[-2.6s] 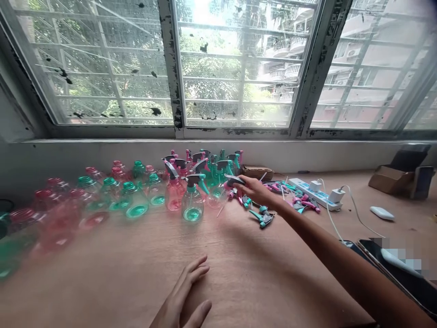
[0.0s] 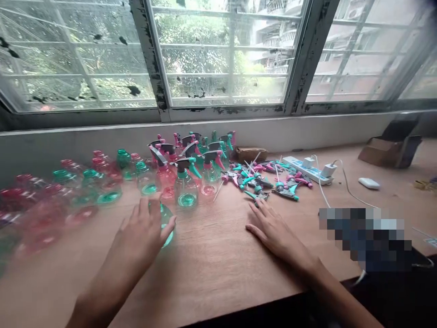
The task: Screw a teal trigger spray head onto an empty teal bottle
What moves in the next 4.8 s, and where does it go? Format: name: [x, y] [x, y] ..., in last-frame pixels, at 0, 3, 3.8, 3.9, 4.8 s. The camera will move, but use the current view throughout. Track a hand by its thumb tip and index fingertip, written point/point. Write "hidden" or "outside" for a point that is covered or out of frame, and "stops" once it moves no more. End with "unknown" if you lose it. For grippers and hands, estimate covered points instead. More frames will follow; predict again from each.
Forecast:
translucent teal bottle: [161, 225] [211, 229] [202, 249] [197, 251] [193, 256]
teal and grey trigger spray head: [258, 197] [263, 247] [281, 238] [271, 237] [275, 240]
left hand: [171, 215]/[162, 195] [210, 257]/[178, 217] [181, 247]/[178, 237] [172, 242]/[181, 238] [163, 243]/[185, 244]
right hand: [250, 225]/[249, 206] [252, 252]/[246, 228] [262, 234]/[260, 220] [263, 234]/[255, 223] [262, 245]/[260, 235]

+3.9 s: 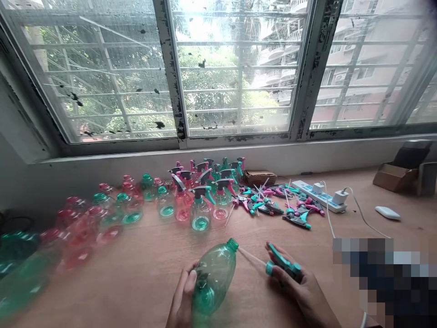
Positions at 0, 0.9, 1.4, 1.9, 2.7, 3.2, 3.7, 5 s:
translucent teal bottle: [215, 276] [211, 281] [216, 279] [205, 273] [217, 277] [202, 274] [209, 276] [243, 286]
teal and grey trigger spray head: [285, 266] [290, 270] [295, 263] [299, 265] [298, 267] [299, 264] [299, 264] [298, 291]
left hand: [193, 265]/[200, 261] [185, 265]/[202, 267] [189, 267]/[210, 269] [184, 266]/[198, 281] [197, 270]/[209, 266] [179, 269]/[200, 286] [182, 268]/[203, 271] [231, 306]/[231, 271]
right hand: [277, 263]/[268, 250] [276, 274]/[274, 264] [300, 252]/[285, 261] [307, 250]/[287, 259] [297, 252]/[284, 266] [300, 250]/[290, 260] [300, 251]/[289, 260] [273, 293]/[276, 287]

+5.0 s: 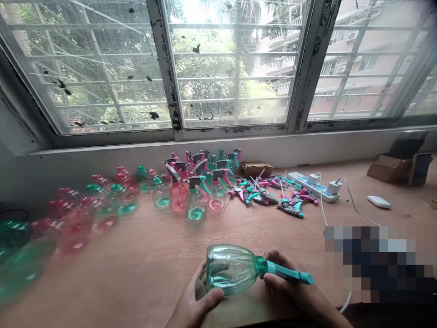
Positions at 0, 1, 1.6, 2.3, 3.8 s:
translucent teal bottle: [234, 270] [221, 266] [222, 265] [229, 274] [236, 277]
teal and grey trigger spray head: [287, 273] [285, 299] [284, 289] [281, 273] [286, 265]
left hand: [221, 287]/[223, 257] [213, 278]/[222, 254] [220, 280]/[223, 252] [207, 280]/[205, 249] [222, 310]/[214, 250]
right hand: [262, 276]/[266, 271] [266, 309]/[253, 296] [264, 298]/[253, 286] [263, 284]/[262, 272] [268, 282]/[266, 270]

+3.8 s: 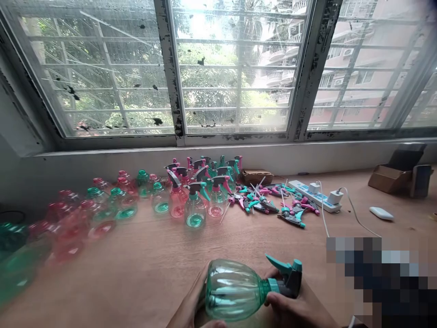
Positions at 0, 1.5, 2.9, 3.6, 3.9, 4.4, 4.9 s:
right hand: [269, 295]/[266, 283] [270, 293]/[265, 279] [274, 290]/[268, 277] [272, 290]/[268, 279] [272, 286]/[269, 280] [274, 285]/[272, 280] [275, 282]/[272, 279]

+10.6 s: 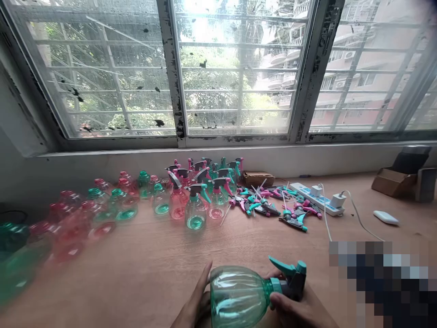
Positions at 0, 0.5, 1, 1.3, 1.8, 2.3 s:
right hand: [274, 295]/[268, 281] [273, 292]/[268, 280] [275, 290]/[270, 280] [274, 287]/[271, 279] stops

